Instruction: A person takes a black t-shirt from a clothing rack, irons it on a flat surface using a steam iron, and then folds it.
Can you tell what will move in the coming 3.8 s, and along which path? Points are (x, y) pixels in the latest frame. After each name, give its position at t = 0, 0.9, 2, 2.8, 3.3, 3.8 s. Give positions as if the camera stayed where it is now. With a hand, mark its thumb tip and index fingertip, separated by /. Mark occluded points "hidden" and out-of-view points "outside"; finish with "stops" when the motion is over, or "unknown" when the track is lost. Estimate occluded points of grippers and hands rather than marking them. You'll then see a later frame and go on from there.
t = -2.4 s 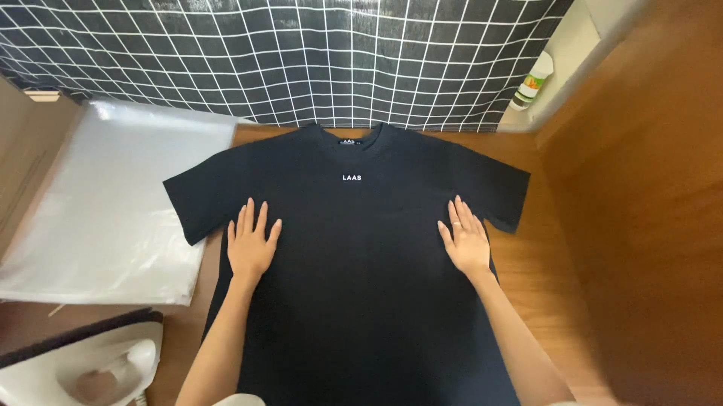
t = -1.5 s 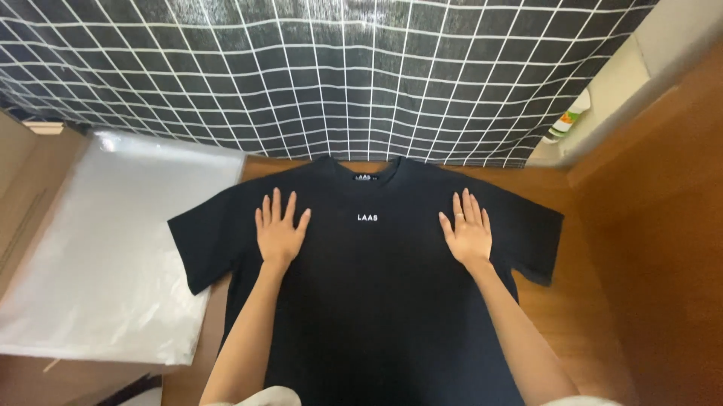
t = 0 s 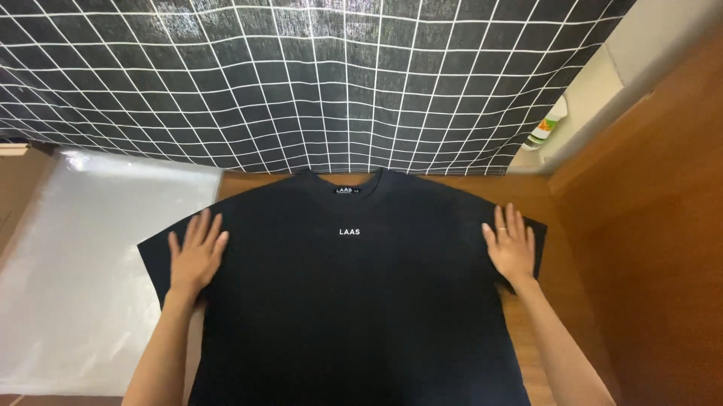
left hand: (225, 233)/(220, 216) (256, 344)/(236, 319) outside outside outside outside
right hand: (485, 226)/(497, 208) (449, 340)/(455, 310) outside/(486, 389) outside outside outside

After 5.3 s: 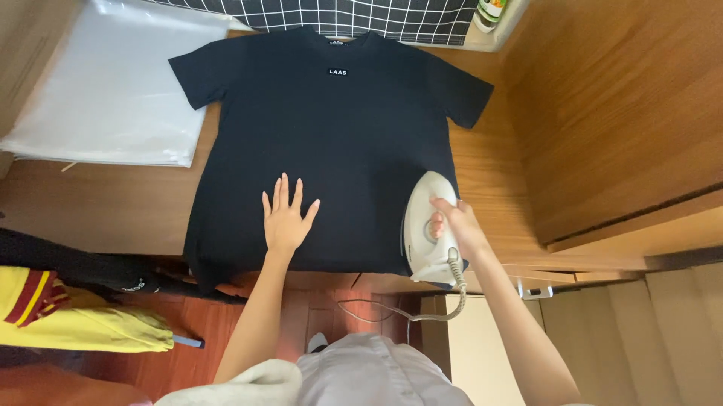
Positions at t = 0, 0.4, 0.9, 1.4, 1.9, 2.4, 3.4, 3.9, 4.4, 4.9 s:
white steam iron: (433, 228) (410, 237) (370, 236) (443, 228) (387, 213) (348, 178) (355, 147) (377, 139) (412, 128) (342, 110)
left hand: (318, 202)/(301, 182) (313, 202)/(301, 182) (302, 203)/(302, 179) (302, 205)/(304, 183) (300, 194)/(299, 182) (328, 129)/(323, 118) (313, 116)/(309, 108) (312, 112)/(305, 100) (313, 109)/(303, 94) (310, 94)/(312, 75)
right hand: (430, 198)/(436, 204) (393, 213)/(399, 213) (355, 214)/(357, 214) (442, 202)/(444, 204) (378, 184)/(385, 185) (331, 143)/(337, 148) (342, 112)/(344, 117) (370, 105)/(371, 109) (409, 89)/(408, 92) (322, 72)/(328, 79)

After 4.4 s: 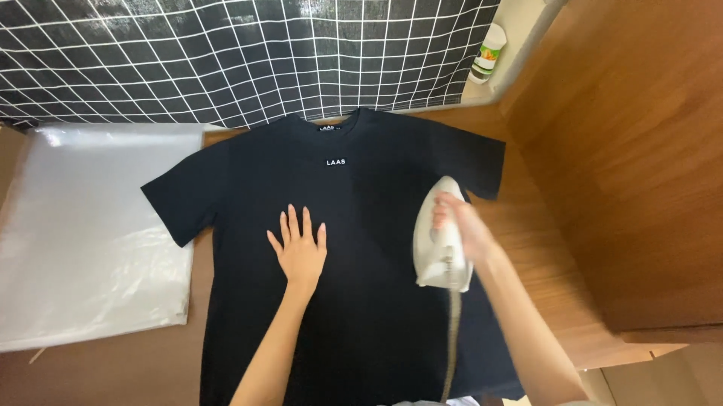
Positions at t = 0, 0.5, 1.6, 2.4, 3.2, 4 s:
white steam iron: (443, 235) (359, 230) (372, 292) (487, 312) (489, 345) (418, 293)
left hand: (321, 226)/(306, 210) (313, 203)/(312, 182) (311, 247)/(306, 233) (312, 255)/(310, 239) (313, 255)/(311, 238) (334, 238)/(318, 227)
right hand: (435, 197)/(434, 200) (333, 204)/(340, 207) (346, 266)/(356, 262) (486, 275)/(482, 280) (483, 313)/(475, 316) (393, 258)/(394, 263)

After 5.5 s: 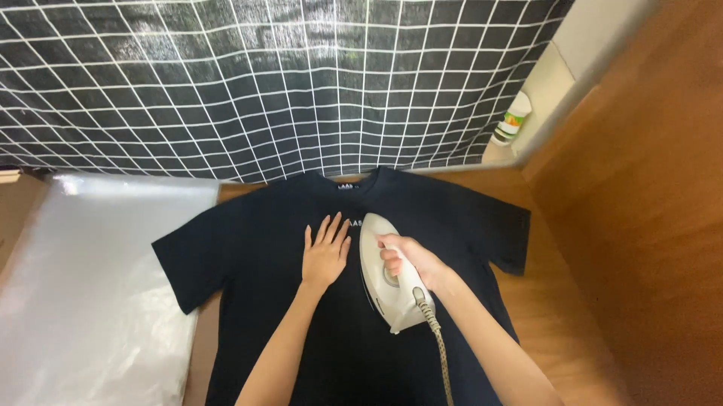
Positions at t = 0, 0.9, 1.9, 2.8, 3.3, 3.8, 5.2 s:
white steam iron: (392, 273) (397, 227) (420, 210) (403, 244) (458, 243) (384, 289) (400, 316)
left hand: (349, 239)/(349, 221) (352, 214)/(351, 200) (352, 212)/(351, 198) (352, 211)/(350, 198) (352, 214)/(351, 199) (335, 253)/(332, 238) (327, 260)/(328, 244)
right hand: (376, 238)/(378, 245) (387, 193)/(388, 200) (422, 169)/(421, 179) (390, 213)/(391, 218) (446, 210)/(447, 218) (355, 265)/(366, 263) (378, 283)/(381, 289)

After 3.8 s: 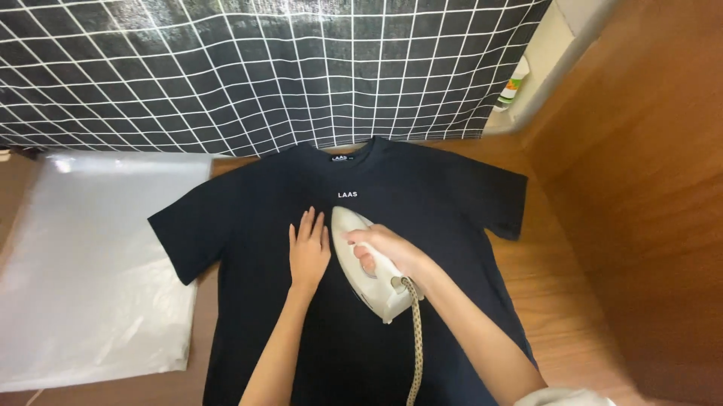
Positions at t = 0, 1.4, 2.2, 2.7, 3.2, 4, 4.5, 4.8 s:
white steam iron: (371, 264) (386, 289) (444, 267) (385, 295) (462, 281) (377, 304) (476, 305) (469, 338)
left hand: (325, 228)/(322, 213) (318, 234)/(319, 218) (319, 236)/(319, 220) (319, 235)/(321, 220) (319, 236)/(320, 220) (319, 235)/(319, 219) (323, 234)/(322, 219) (327, 266)/(327, 255)
right hand: (342, 241)/(353, 238) (364, 258)/(368, 264) (419, 233)/(414, 235) (364, 268)/(368, 270) (462, 242)/(456, 253) (359, 277)/(360, 279) (480, 265)/(476, 275) (452, 283)/(456, 290)

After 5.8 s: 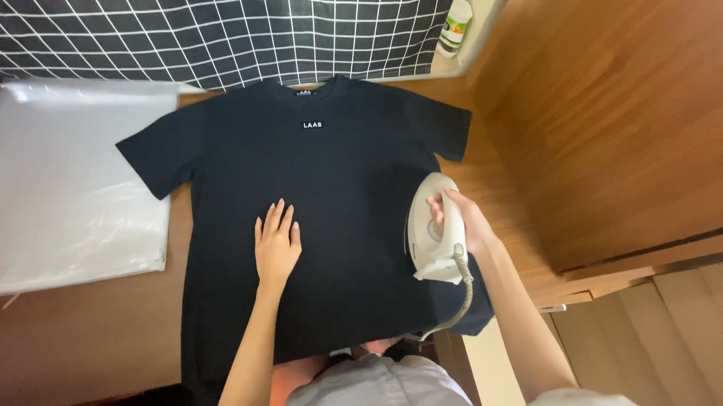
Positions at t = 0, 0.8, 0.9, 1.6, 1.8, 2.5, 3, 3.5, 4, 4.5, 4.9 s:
white steam iron: (436, 229) (430, 303) (453, 301) (407, 347) (438, 342) (558, 357) (547, 259) (506, 177) (479, 141) (448, 105) (449, 100)
left hand: (295, 223)/(292, 208) (302, 268)/(300, 252) (302, 268)/(300, 253) (302, 271)/(300, 255) (302, 272)/(300, 256) (306, 272)/(303, 256) (352, 224)/(340, 208) (364, 173)/(352, 158) (393, 132)/(384, 118) (401, 104)/(395, 93) (401, 102)/(395, 91)
right hand: (440, 186)/(433, 197) (421, 276)/(417, 278) (449, 272)/(442, 275) (384, 319)/(385, 322) (424, 313)/(423, 317) (531, 331)/(536, 330) (533, 229)/(532, 240) (490, 155)/(494, 165) (462, 116)/(472, 128) (430, 83)/(440, 92) (439, 79)/(447, 86)

